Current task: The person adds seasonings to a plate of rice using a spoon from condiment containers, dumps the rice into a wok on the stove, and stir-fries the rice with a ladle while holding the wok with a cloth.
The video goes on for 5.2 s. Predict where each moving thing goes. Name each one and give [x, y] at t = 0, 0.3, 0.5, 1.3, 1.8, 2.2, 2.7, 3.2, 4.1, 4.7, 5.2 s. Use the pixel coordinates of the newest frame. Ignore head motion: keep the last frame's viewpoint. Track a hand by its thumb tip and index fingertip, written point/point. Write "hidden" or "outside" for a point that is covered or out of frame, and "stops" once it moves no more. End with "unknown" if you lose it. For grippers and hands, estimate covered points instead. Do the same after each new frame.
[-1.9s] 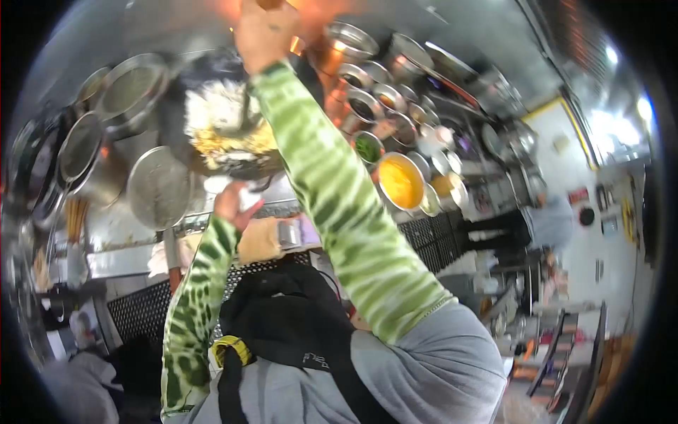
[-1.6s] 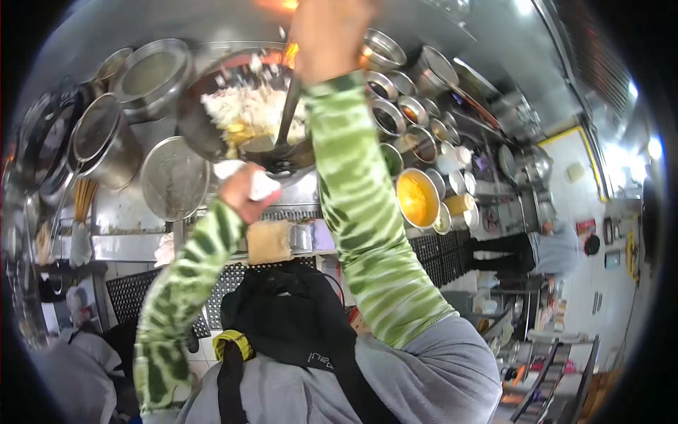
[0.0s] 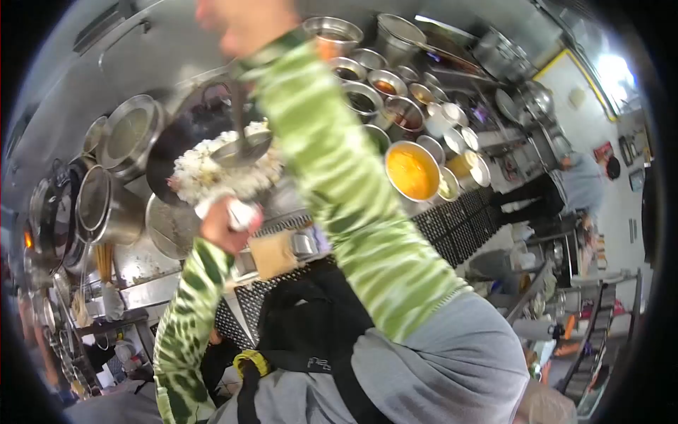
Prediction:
black wok: [217, 154] [230, 166] [210, 155] [204, 152] [211, 139] [223, 124] [217, 129] [219, 128] [213, 148] [212, 177] [203, 154]
metal ladle with wooden handle: [238, 106] [228, 68] [202, 124] [252, 70] [195, 97] [224, 71] [183, 99] [259, 35] [212, 105] [231, 68] [229, 91]
white cloth: [233, 211] [252, 266] [241, 215] [226, 188] [237, 188] [235, 189] [234, 190] [235, 187] [234, 218] [254, 255] [228, 202]
left hand: [249, 202]/[247, 196] [259, 243]/[263, 239] [245, 214]/[247, 211] [234, 181]/[240, 182] [242, 175]/[245, 175] [240, 178]/[244, 178] [240, 178]/[243, 178] [239, 176]/[241, 175] [248, 215]/[252, 212] [258, 238]/[258, 231] [235, 200]/[242, 204]
right hand: outside/[209, 5] outside [181, 30]/[185, 38] outside [193, 30]/[194, 29] [200, 28]/[208, 32] [153, 57]/[163, 63] outside [202, 11]/[209, 11] outside outside

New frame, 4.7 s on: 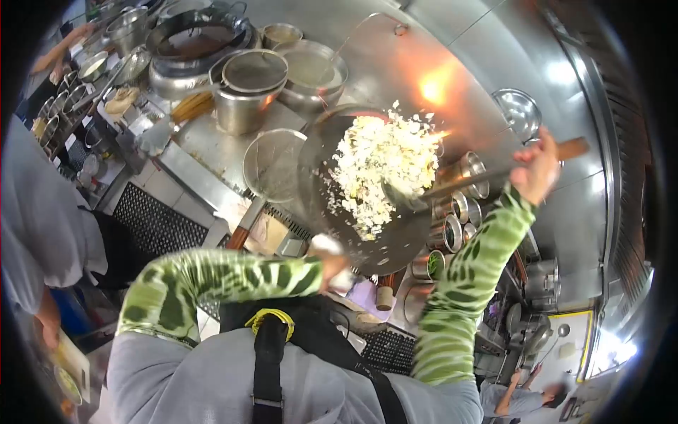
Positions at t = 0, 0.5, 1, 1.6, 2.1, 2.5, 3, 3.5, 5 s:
black wok: [369, 189] [375, 168] [383, 157] [383, 156] [385, 158] [385, 159] [392, 163] [385, 160] [376, 170]
metal ladle with wooden handle: [477, 178] [449, 174] [462, 140] [447, 177] [436, 142] [448, 128] [451, 163] [428, 145] [434, 181]
white cloth: [333, 260] [353, 211] [357, 200] [357, 202] [356, 201] [355, 201] [354, 206] [355, 205] [360, 211]
left hand: [354, 255]/[350, 249] [362, 217]/[356, 222] [369, 200]/[365, 207] [371, 203]/[367, 204] [368, 202]/[366, 205] [366, 202]/[363, 204] [365, 207]/[365, 210] [366, 204]/[368, 208] [372, 216]/[365, 219]
right hand: [533, 126]/[527, 129] [510, 121]/[505, 124] [492, 106]/[487, 113] [476, 131]/[477, 141] [451, 97]/[454, 106] [469, 93]/[469, 99] [476, 127]/[476, 128] [448, 109]/[445, 117] [491, 129]/[488, 133]

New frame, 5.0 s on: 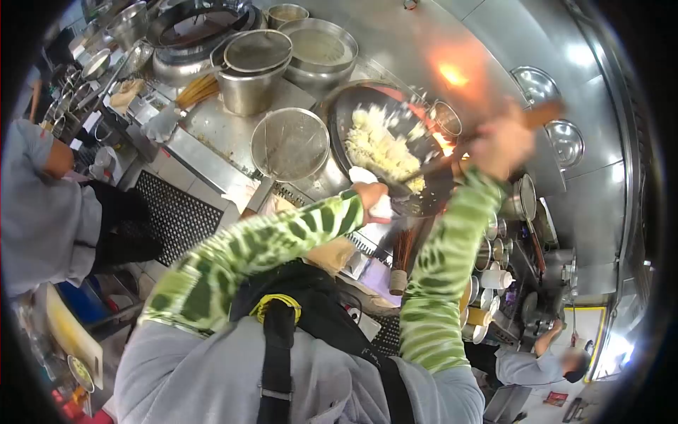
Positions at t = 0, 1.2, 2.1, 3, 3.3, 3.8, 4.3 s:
black wok: [388, 146] [392, 137] [398, 137] [398, 135] [398, 136] [405, 140] [398, 158]
metal ladle with wooden handle: [450, 159] [461, 120] [462, 123] [460, 145] [460, 123] [475, 131] [460, 157]
white cloth: [372, 191] [367, 175] [363, 178] [367, 183] [366, 181] [366, 182] [379, 193]
left hand: [384, 196]/[377, 199] [379, 175]/[370, 186] [371, 186]/[371, 183] [379, 182]/[377, 184] [377, 182]/[377, 184] [380, 183]/[379, 184] [387, 188]/[386, 192]
right hand: [511, 103]/[508, 107] [483, 74]/[489, 76] [491, 91]/[490, 104] [475, 98]/[473, 110] [475, 90]/[472, 98] [497, 94]/[498, 96] [520, 112]/[508, 118]

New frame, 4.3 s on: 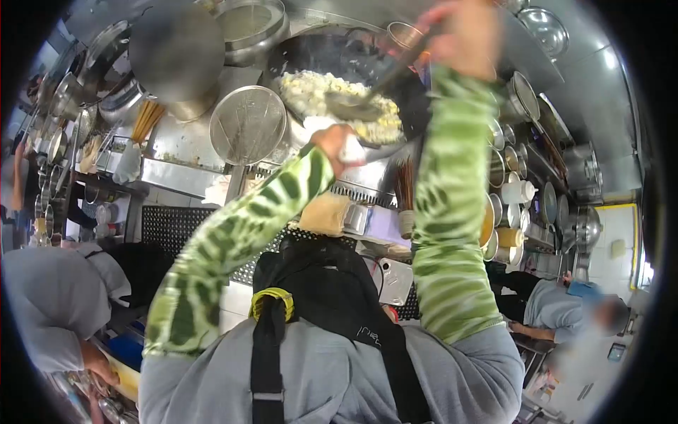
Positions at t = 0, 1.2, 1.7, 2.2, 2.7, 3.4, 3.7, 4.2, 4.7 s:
black wok: [347, 93] [336, 92] [344, 91] [350, 96] [349, 76] [360, 78] [352, 78] [355, 73] [352, 69]
metal ladle with wooden handle: [400, 64] [398, 63] [390, 51] [395, 47] [392, 141] [383, 158] [381, 108] [367, 114] [370, 134]
white cloth: [341, 139] [335, 142] [322, 158] [321, 175] [337, 133] [332, 129] stops
left hand: [347, 130]/[349, 135] [347, 133]/[349, 138] [338, 160]/[342, 162] [336, 177]/[339, 175] [351, 123]/[347, 125] [340, 124]/[341, 125] stops
right hand: outside outside outside [412, 2]/[413, 5] [399, 202]/[404, 174] [401, 213]/[403, 186] [393, 149]/[396, 130] [383, 160]/[384, 137] [394, 191]/[396, 160]

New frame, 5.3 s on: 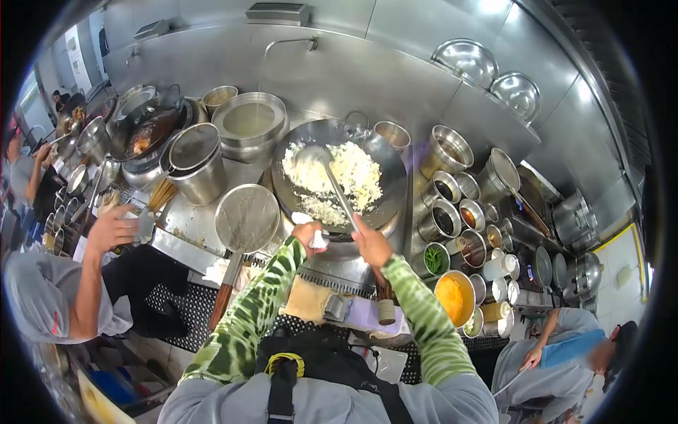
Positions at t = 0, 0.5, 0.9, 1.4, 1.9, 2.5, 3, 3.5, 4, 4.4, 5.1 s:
black wok: [338, 175] [321, 198] [329, 191] [325, 203] [337, 187] [332, 182] [334, 180] [331, 181] [332, 182] [329, 183] [334, 181]
metal ladle with wooden handle: [341, 198] [386, 276] [362, 234] [368, 228] [377, 234] [379, 232] [377, 164] [341, 152] [385, 173] [356, 164] [383, 157]
white cloth: [311, 230] [315, 252] [305, 253] [300, 280] [317, 249] [323, 232] [313, 226] stops
left hand: [321, 227]/[322, 228] [320, 245]/[323, 247] [313, 250]/[315, 245] [314, 279]/[317, 275] [325, 250]/[328, 248] [330, 228]/[332, 231] [321, 226]/[322, 230] [321, 227]/[323, 231] [322, 225]/[324, 229] [323, 228]/[325, 232] [327, 228]/[328, 226]
right hand: [355, 235]/[357, 214] [429, 333]/[424, 311] [384, 291]/[386, 270] [387, 283]/[390, 261] [396, 285]/[396, 263] [441, 269]/[400, 244] [387, 107]/[392, 123] [360, 98]/[358, 103] [384, 130]/[381, 144] [333, 139]/[343, 150] [397, 124]/[394, 117]

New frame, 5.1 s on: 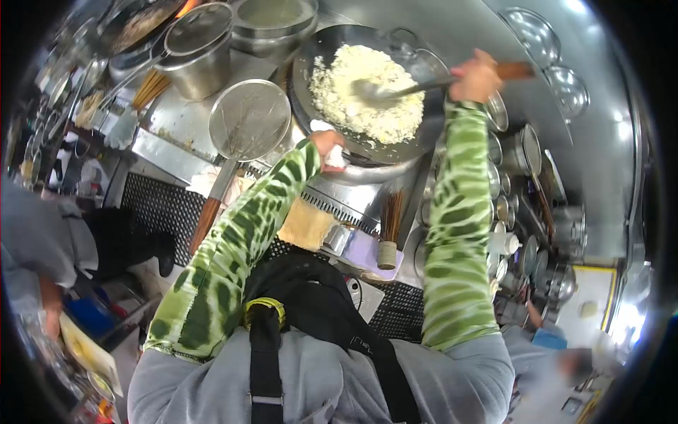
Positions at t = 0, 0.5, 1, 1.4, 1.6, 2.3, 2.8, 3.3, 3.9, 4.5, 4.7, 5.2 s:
black wok: [367, 93] [354, 116] [347, 129] [350, 128] [365, 107] [370, 97] [373, 100] [366, 97] [366, 98] [368, 88] stops
metal ladle with wooden handle: [429, 85] [425, 79] [474, 95] [472, 106] [414, 108] [378, 185] [378, 185] [378, 185] [378, 185] [378, 185] [378, 185] hidden
white cloth: [329, 143] [309, 201] [306, 213] [309, 216] [322, 168] [328, 151] [327, 154] [333, 152] [333, 153] [314, 146] [315, 161] [229, 187]
squeeze bottle of yellow-brown sauce: [486, 286] [486, 286] [486, 286] [486, 286] [486, 286] [486, 286] [492, 288] [508, 188] [489, 212] [489, 286] [483, 286] hidden
left hand: [345, 145]/[346, 143] [327, 204]/[329, 204] [332, 206]/[335, 208] [320, 209]/[320, 207] [337, 172]/[334, 173] [340, 145]/[340, 145] [339, 144]/[337, 146] [345, 147]/[346, 148] [344, 147]/[344, 147] [321, 134]/[319, 130] [299, 129]/[326, 140] [233, 179]/[238, 180]
right hand: [467, 55]/[465, 47] [515, 38]/[506, 47] [540, 53]/[540, 41] [542, 49]/[535, 56] [478, 49]/[469, 67] [500, 264]/[508, 263] [494, 280]/[508, 293] [502, 200]/[523, 182] [484, 211]/[506, 190] [488, 271]/[500, 279] [486, 268]/[498, 280] [377, 113]/[398, 100]

